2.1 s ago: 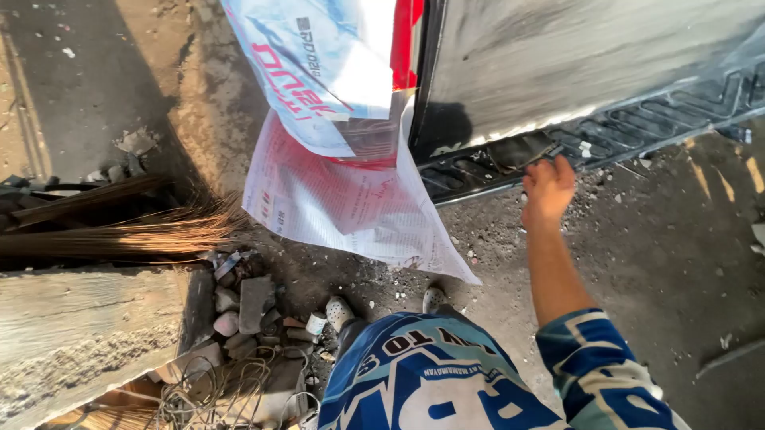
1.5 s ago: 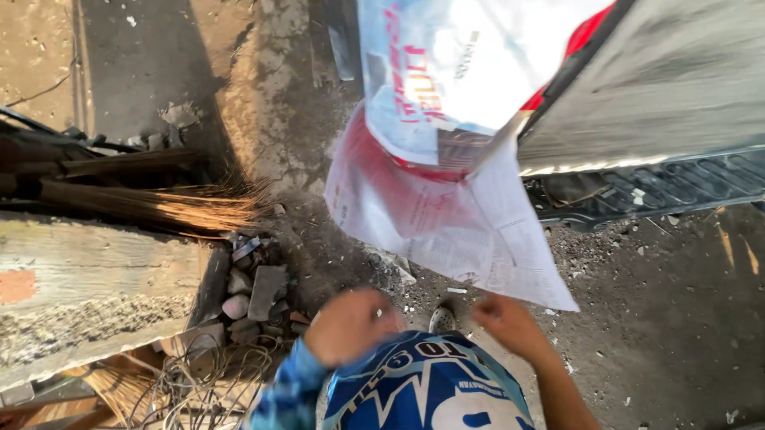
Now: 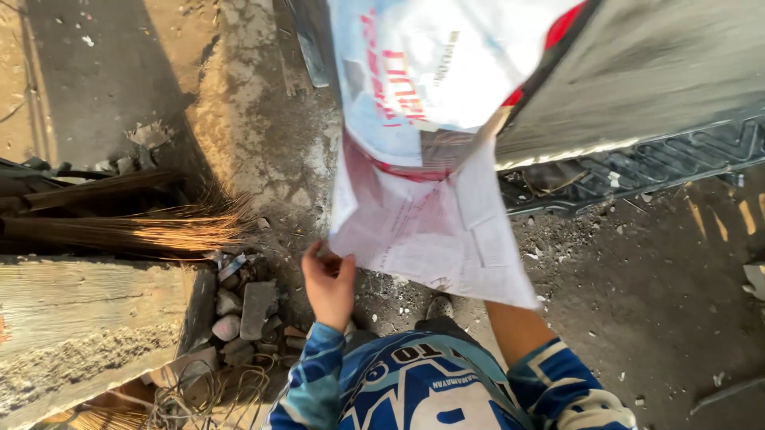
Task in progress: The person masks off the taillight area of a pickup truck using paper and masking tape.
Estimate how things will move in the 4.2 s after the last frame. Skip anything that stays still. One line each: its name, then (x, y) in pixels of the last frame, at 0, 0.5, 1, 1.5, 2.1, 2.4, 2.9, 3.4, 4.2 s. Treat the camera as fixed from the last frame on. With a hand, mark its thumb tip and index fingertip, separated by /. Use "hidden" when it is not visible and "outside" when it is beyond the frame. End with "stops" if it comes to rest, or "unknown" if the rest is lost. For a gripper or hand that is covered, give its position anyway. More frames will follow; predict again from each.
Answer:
printed newspaper sheet: (424, 161) (310, 143) (365, 127) (449, 122) (462, 129) (456, 117) (466, 102) (474, 99) (500, 101)
left hand: (351, 260)/(323, 243) (414, 283)/(357, 252) (360, 249)/(331, 229) (342, 215)/(317, 203) (388, 273)/(360, 225) (342, 233)/(331, 216) (365, 252)/(346, 237) (415, 241)/(401, 219) (436, 245)/(430, 215)
right hand: (458, 208)/(446, 198) (406, 201)/(397, 183) (419, 208)/(411, 188) (446, 215)/(455, 189) (445, 222)/(461, 197) (441, 205)/(452, 202) (399, 199)/(402, 183) (408, 196)/(400, 172) (424, 241)/(443, 216)

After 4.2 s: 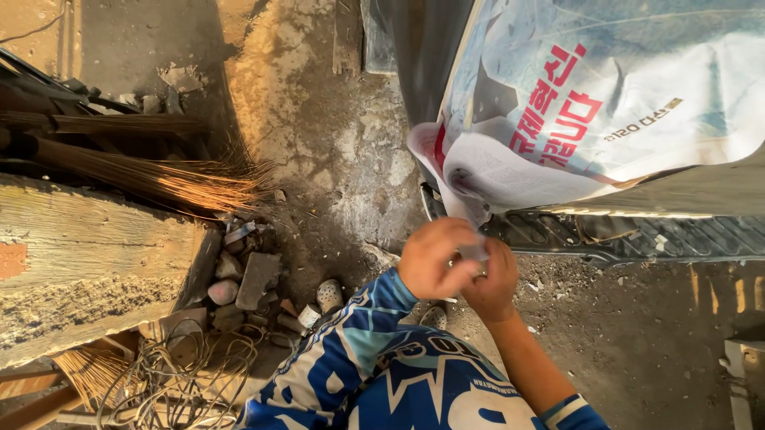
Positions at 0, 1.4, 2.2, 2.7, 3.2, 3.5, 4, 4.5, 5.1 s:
printed newspaper sheet: (550, 131) (597, 140) (528, 152) (478, 142) (452, 130) (452, 121) (512, 132) (538, 136) (543, 142)
left hand: (481, 264)/(477, 234) (506, 240)/(512, 210) (507, 219)/(507, 218) (436, 247)/(459, 230) (434, 219)/(439, 208) (436, 219)/(439, 206) (471, 248)/(473, 214) (484, 249)/(494, 241) (501, 241)/(505, 227)
right hand: (455, 256)/(479, 235) (512, 236)/(517, 201) (498, 230)/(499, 212) (475, 218)/(468, 226) (452, 256)/(472, 228) (464, 230)/(477, 222) (503, 247)/(523, 235) (512, 258)/(518, 226) (518, 236)/(524, 231)

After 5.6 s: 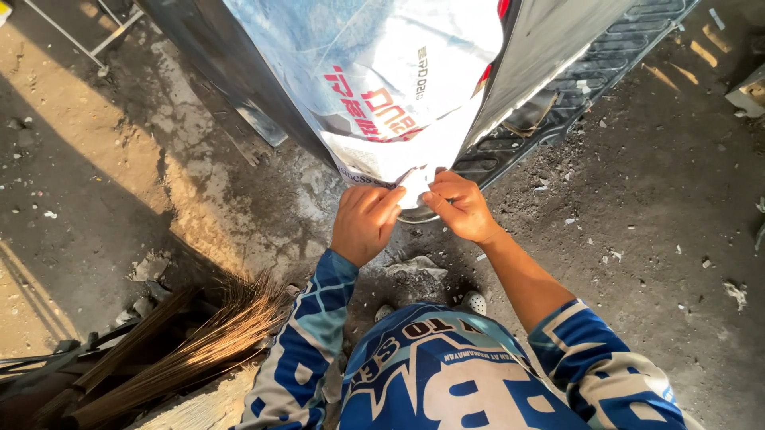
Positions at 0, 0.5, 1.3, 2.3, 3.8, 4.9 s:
printed newspaper sheet: (388, 102) (393, 89) (384, 87) (390, 95) (432, 91) (377, 135)
left hand: (396, 209)/(400, 192) (402, 206)/(401, 203) (398, 190)/(401, 175) (339, 191)/(339, 179) (430, 217)/(421, 207) (421, 237)/(412, 206)
right hand: (426, 198)/(424, 201) (427, 203)/(434, 194) (416, 178)/(420, 177) (426, 176)/(434, 171) (438, 176)/(450, 179) outside

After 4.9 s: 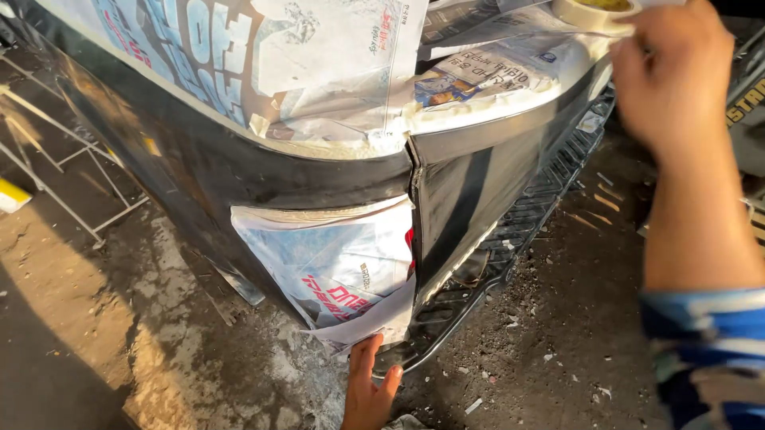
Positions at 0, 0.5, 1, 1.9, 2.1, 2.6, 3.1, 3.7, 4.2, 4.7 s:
printed newspaper sheet: (341, 272) (337, 276) (333, 264) (377, 249) (375, 247) (368, 241) (367, 239) (368, 238) (397, 233) (397, 233)
roll of masking tape: (595, 12) (594, 146) (592, 273) (433, 360) (439, 358) (471, 340) (467, 316) (444, 306) (461, 311) (419, 344)
left hand: (395, 367)/(380, 335) (396, 367)/(378, 340) (385, 366)/(375, 343) (421, 369)/(419, 342) (420, 360)/(416, 344) (405, 337)/(405, 335) (409, 335)/(406, 310) (415, 338)/(407, 303) (414, 349)/(410, 320) (408, 357)/(407, 353)

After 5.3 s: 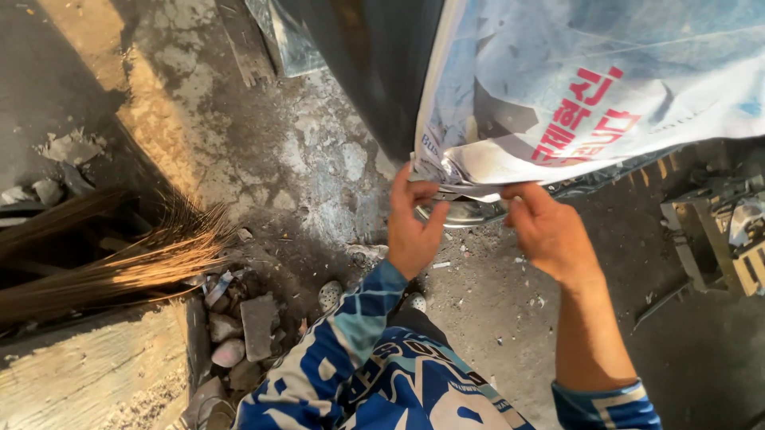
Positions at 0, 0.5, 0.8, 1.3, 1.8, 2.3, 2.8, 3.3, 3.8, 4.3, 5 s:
printed newspaper sheet: (562, 102) (584, 101) (581, 92) (576, 88) (580, 87) (566, 83) (566, 83) (566, 83) (543, 90) (534, 93) (536, 95)
roll of masking tape: (512, 209) (491, 247) (487, 209) (490, 203) (490, 209) (498, 220) (497, 219) (462, 220) (460, 211) (453, 205) (453, 209)
left hand: (439, 203)/(407, 165) (492, 163)/(438, 94) (486, 136)/(440, 78) (482, 132)/(478, 124) (476, 103)/(432, 91) (471, 165)/(454, 161) (464, 227)/(457, 223) (410, 141)/(424, 144) (429, 147)/(404, 138) (447, 145)/(407, 116) (407, 154)/(407, 148)
right hand: (510, 209)/(504, 198) (500, 254)/(481, 216) (491, 213)/(496, 144) (491, 208)/(497, 140) (496, 209)/(504, 141) (510, 242)/(519, 189) (490, 239)/(494, 219) (458, 228)/(463, 185) (450, 212)/(457, 160) (446, 211)/(448, 161) (449, 214)/(459, 155)

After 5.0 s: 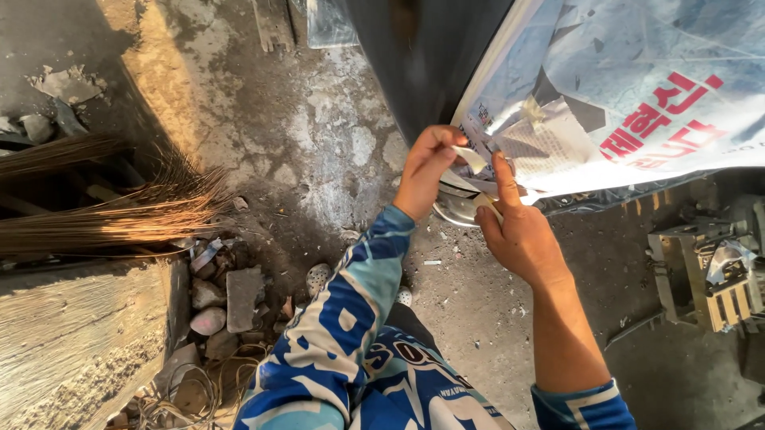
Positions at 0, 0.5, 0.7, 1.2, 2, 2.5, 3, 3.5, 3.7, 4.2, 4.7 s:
printed newspaper sheet: (604, 102) (608, 108) (617, 109) (605, 99) (605, 95) (584, 104) (568, 109) (594, 119) (612, 111) (706, 138) (706, 138)
roll of masking tape: (488, 209) (490, 210) (487, 217) (494, 213) (510, 245) (516, 239) (474, 241) (468, 244) (484, 253) (518, 263) (505, 255)
left hand: (446, 145)/(448, 140) (486, 142)/(476, 139) (490, 135)/(475, 123) (493, 141)/(472, 129) (485, 167)/(476, 160) (503, 240)/(500, 234) (488, 196)/(485, 191) (497, 173)/(485, 160) (494, 169)/(473, 154) (493, 253)/(498, 249) (521, 201)/(523, 199)
right hand: (482, 213)/(504, 154) (484, 215)/(505, 156) (479, 219)/(487, 163) (492, 218)/(505, 156) (518, 265)/(532, 222) (506, 257)/(520, 224) (480, 243)/(493, 223) (462, 251)/(487, 206) (480, 268)/(496, 230) (497, 273)/(523, 242) (533, 236)/(529, 217)

